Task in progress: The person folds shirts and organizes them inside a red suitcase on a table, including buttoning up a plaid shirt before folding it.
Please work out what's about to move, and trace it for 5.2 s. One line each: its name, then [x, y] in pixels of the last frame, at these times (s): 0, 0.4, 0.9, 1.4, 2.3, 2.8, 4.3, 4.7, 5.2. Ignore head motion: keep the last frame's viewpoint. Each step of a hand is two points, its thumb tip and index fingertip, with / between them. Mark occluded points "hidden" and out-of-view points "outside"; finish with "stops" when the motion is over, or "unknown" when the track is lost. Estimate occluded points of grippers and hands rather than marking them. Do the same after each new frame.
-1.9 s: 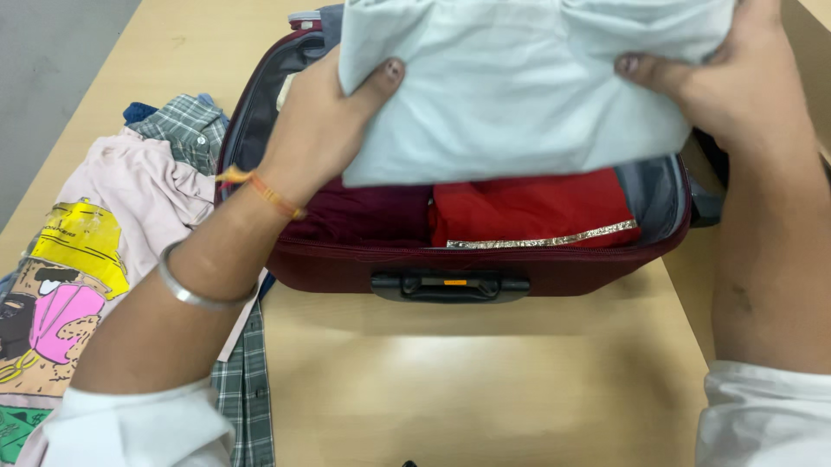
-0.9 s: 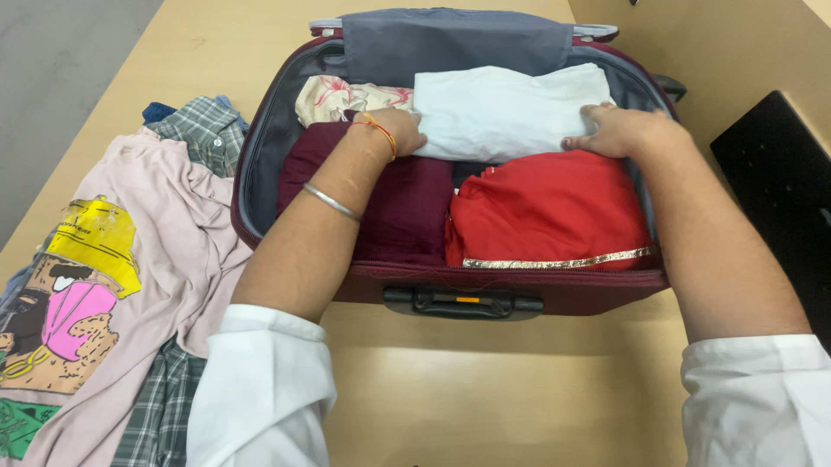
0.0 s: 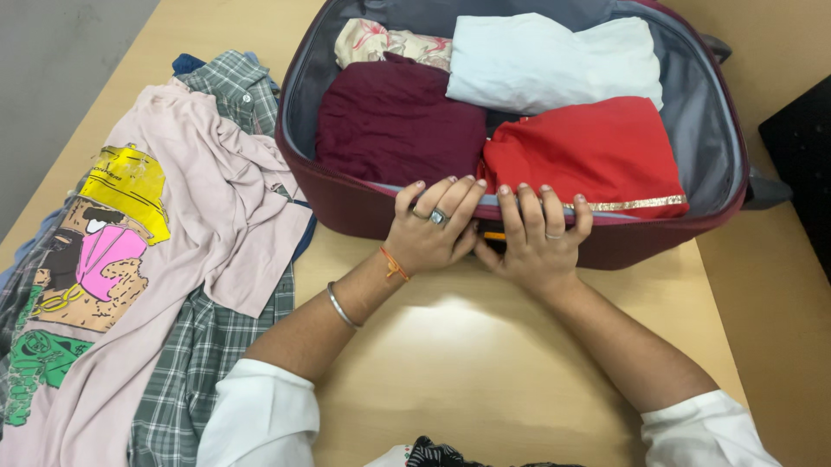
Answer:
dark red suitcase: [506, 130] [522, 156] [505, 182] [486, 247] stops
pink T-shirt with cartoon bear print: [136, 253] [136, 253] [136, 253] [82, 335] [253, 448] outside [407, 433] [417, 418] outside
left hand: [473, 217]/[480, 183] [479, 193]/[487, 153] [393, 237]/[405, 211] [200, 242]/[192, 241] [551, 336]/[556, 329] outside [210, 413]/[160, 400] [389, 382]/[377, 307] [367, 391]/[360, 382]
right hand: [475, 233]/[507, 188] [479, 205]/[517, 161] [497, 266]/[511, 232] [487, 320]/[503, 281] [514, 344]/[538, 285] [575, 358]/[558, 307] [427, 415]/[403, 326] [525, 410]/[541, 378] outside/[623, 434]

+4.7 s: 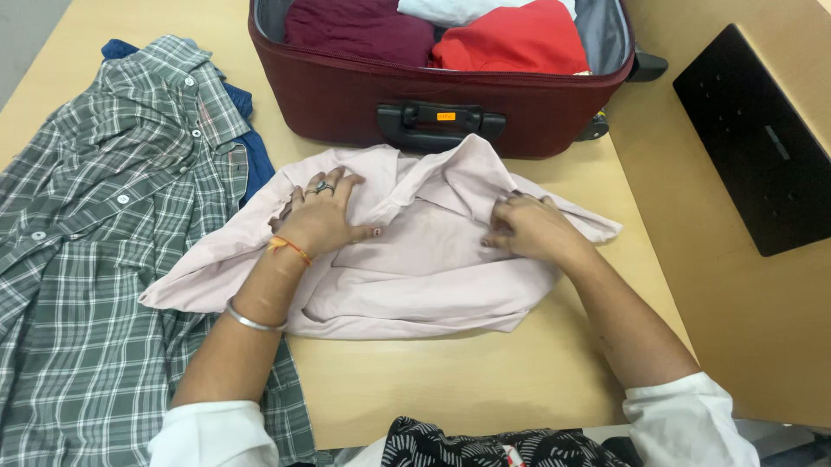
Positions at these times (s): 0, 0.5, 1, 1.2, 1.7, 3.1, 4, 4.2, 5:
pink T-shirt with cartoon bear print: [403, 249] [422, 314] [431, 280] [426, 225] [425, 246] [422, 261] [424, 273] [431, 264] [414, 260]
left hand: [376, 231]/[361, 175] [355, 265]/[346, 263] [216, 152]/[235, 147] [229, 124]/[197, 90] [358, 227]/[348, 186] [222, 176]/[218, 164] [277, 190]/[268, 178] [264, 178]/[253, 166] [437, 211]/[437, 202]
right hand: [486, 247]/[496, 228] [555, 292]/[561, 266] [646, 197]/[638, 177] [571, 156]/[604, 113] [529, 222]/[544, 194] [630, 200]/[632, 191] [617, 192]/[627, 206] [657, 175]/[656, 189] [562, 218]/[587, 222]

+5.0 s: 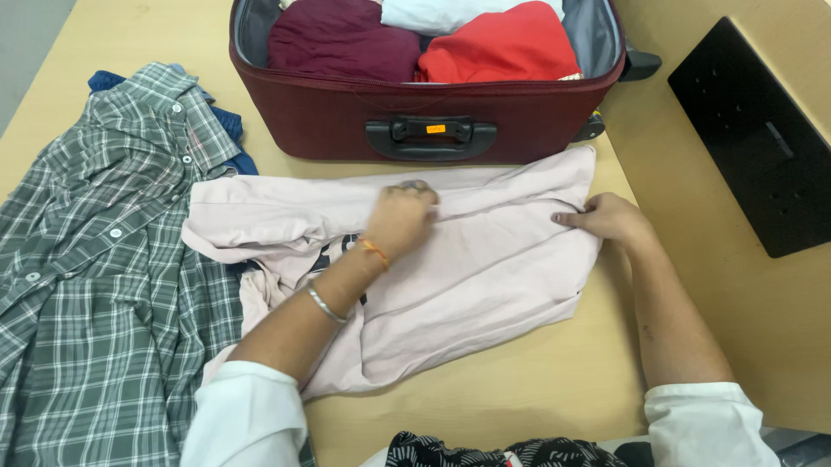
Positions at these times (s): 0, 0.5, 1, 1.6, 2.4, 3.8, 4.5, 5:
pink T-shirt with cartoon bear print: [409, 270] [404, 279] [422, 276] [428, 282] [426, 283] [446, 291] [468, 284] [457, 291]
left hand: [431, 217]/[431, 208] [501, 239]/[496, 198] [502, 237]/[498, 197] [425, 220]/[446, 181] [403, 239]/[395, 202] [259, 201]/[260, 187] [258, 203]/[250, 199] [242, 195]/[200, 164]
right hand: [558, 216]/[585, 218] [615, 206]/[570, 187] [635, 262]/[630, 248] [583, 195]/[576, 189] [564, 186]/[569, 164] [401, 254]/[415, 253] [334, 221]/[329, 208] [361, 198]/[362, 196]

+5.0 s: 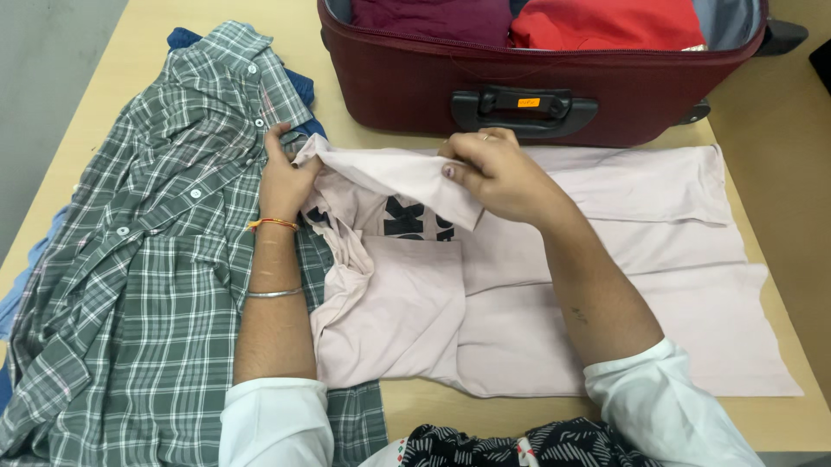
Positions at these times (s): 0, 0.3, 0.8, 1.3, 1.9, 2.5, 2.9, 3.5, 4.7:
pink T-shirt with cartoon bear print: [526, 272] [531, 271] [532, 271] [527, 270] [515, 276] [504, 279] [503, 262] [497, 242] [503, 222]
left hand: [319, 160]/[282, 128] [300, 146]/[291, 133] [298, 155]/[295, 143] [297, 154]/[296, 147] [381, 252]/[368, 226] [309, 243]/[319, 229] [273, 182]/[280, 176] [291, 126]/[289, 113] [405, 213]/[379, 168]
right hand: [445, 168]/[446, 167] [408, 231]/[401, 222] [405, 290]/[374, 240] [519, 163]/[526, 154] [528, 255]/[543, 246] [709, 310]/[700, 299] [670, 389]/[659, 351] [704, 346]/[671, 323] [617, 195]/[648, 170]

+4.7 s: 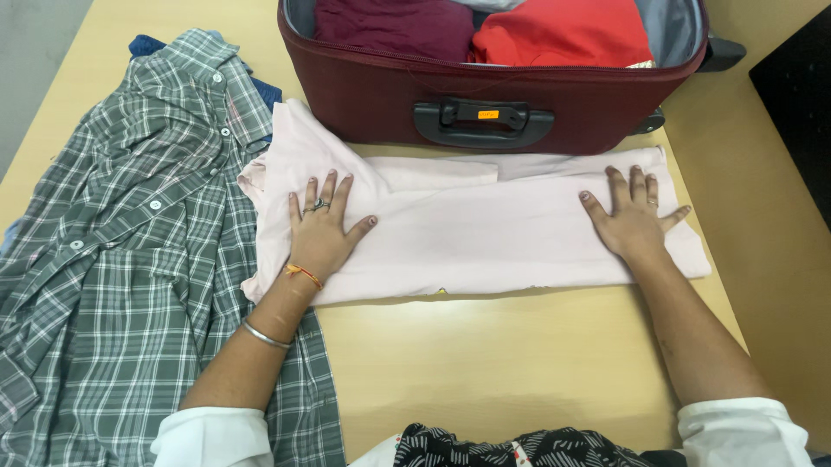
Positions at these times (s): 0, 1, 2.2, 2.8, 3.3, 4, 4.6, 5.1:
pink T-shirt with cartoon bear print: [474, 227] [493, 224] [488, 221] [489, 222] [493, 227] [455, 226] [612, 237] [486, 223]
left hand: [373, 221]/[345, 175] [391, 225]/[392, 202] [391, 268]/[382, 246] [384, 243]/[384, 246] [396, 252]/[387, 253] [450, 262]/[442, 208] [551, 222]/[559, 200] [410, 178]/[457, 177]
right hand: [585, 197]/[615, 171] [350, 165]/[369, 151] [477, 207]/[459, 204] [463, 178]/[461, 171] [431, 188]/[437, 163] [616, 204]/[672, 201] [818, 138]/[793, 104] [427, 243]/[411, 179]

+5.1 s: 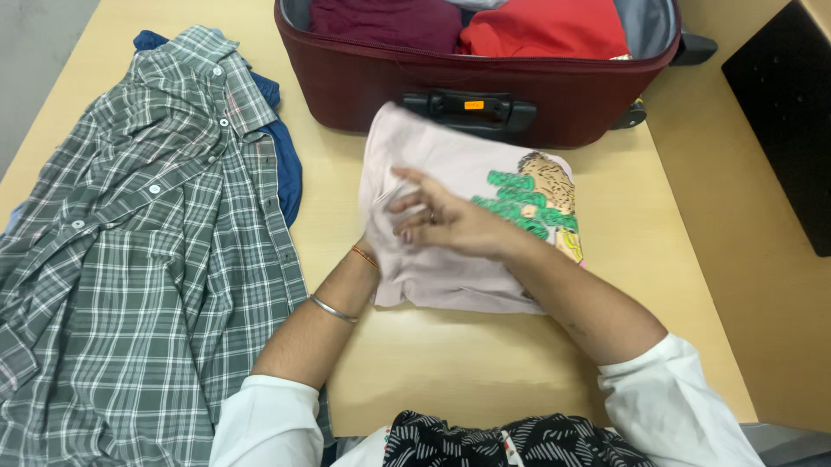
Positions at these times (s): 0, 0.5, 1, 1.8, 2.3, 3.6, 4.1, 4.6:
pink T-shirt with cartoon bear print: [470, 218] [457, 231] [456, 238] [462, 241] [518, 179] [489, 239] [499, 252] [471, 251]
left hand: [396, 175]/[443, 174] [359, 180]/[398, 185] [439, 208]/[435, 168] [402, 204]/[385, 192] [370, 230]/[368, 204] [471, 284]/[464, 234] [458, 204]/[494, 209] [425, 184]/[405, 188]
right hand: [412, 236]/[395, 175] [490, 228]/[505, 186] [475, 229]/[503, 180] [540, 201]/[544, 188] [616, 205]/[618, 174] [562, 229]/[577, 203] [587, 201]/[523, 174] [448, 287]/[444, 225]

